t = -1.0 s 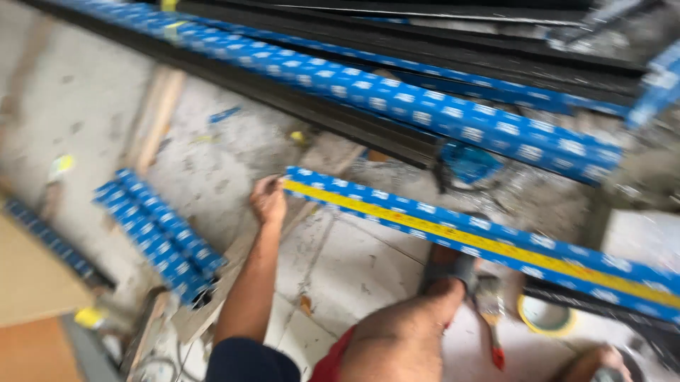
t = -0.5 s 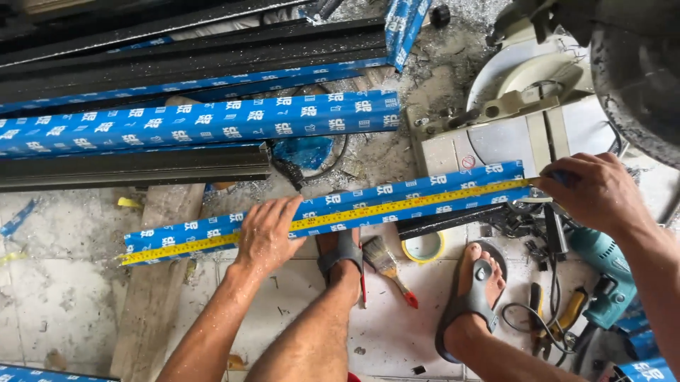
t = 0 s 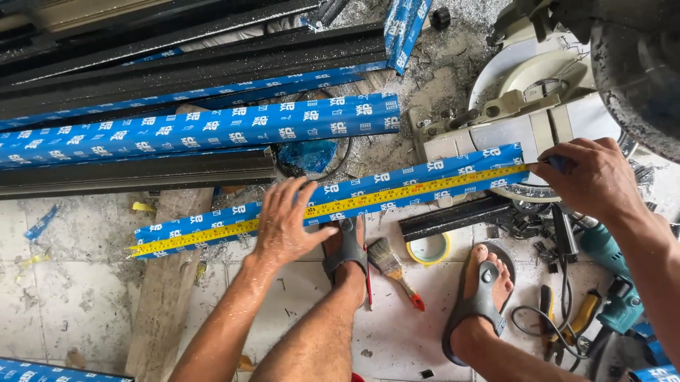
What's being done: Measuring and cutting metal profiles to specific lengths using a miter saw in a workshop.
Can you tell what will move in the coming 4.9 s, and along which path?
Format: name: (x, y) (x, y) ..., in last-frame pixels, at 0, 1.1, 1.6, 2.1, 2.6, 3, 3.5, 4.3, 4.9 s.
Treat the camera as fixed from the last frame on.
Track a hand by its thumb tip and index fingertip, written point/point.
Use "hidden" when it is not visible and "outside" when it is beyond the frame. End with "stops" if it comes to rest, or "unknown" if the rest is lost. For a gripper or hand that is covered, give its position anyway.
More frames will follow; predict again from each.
yellow tape measure: (345, 205) (377, 196) (379, 196) (378, 198) (379, 198) (381, 202) (382, 201) (375, 204) (381, 199)
left hand: (334, 229)/(316, 184) (379, 195)/(364, 196) (379, 195)/(361, 197) (374, 197)/(358, 200) (378, 199)/(360, 202) (380, 203)/(361, 205) (381, 203)/(361, 206) (376, 205)/(356, 204) (379, 200)/(358, 202)
right hand: (534, 168)/(542, 162) (522, 189)/(544, 149) (544, 176)/(553, 153) (528, 177)/(530, 156) (528, 179)/(533, 165) (533, 181)/(534, 170) (535, 182)/(536, 171) (532, 188)/(535, 174) (537, 179)/(541, 166)

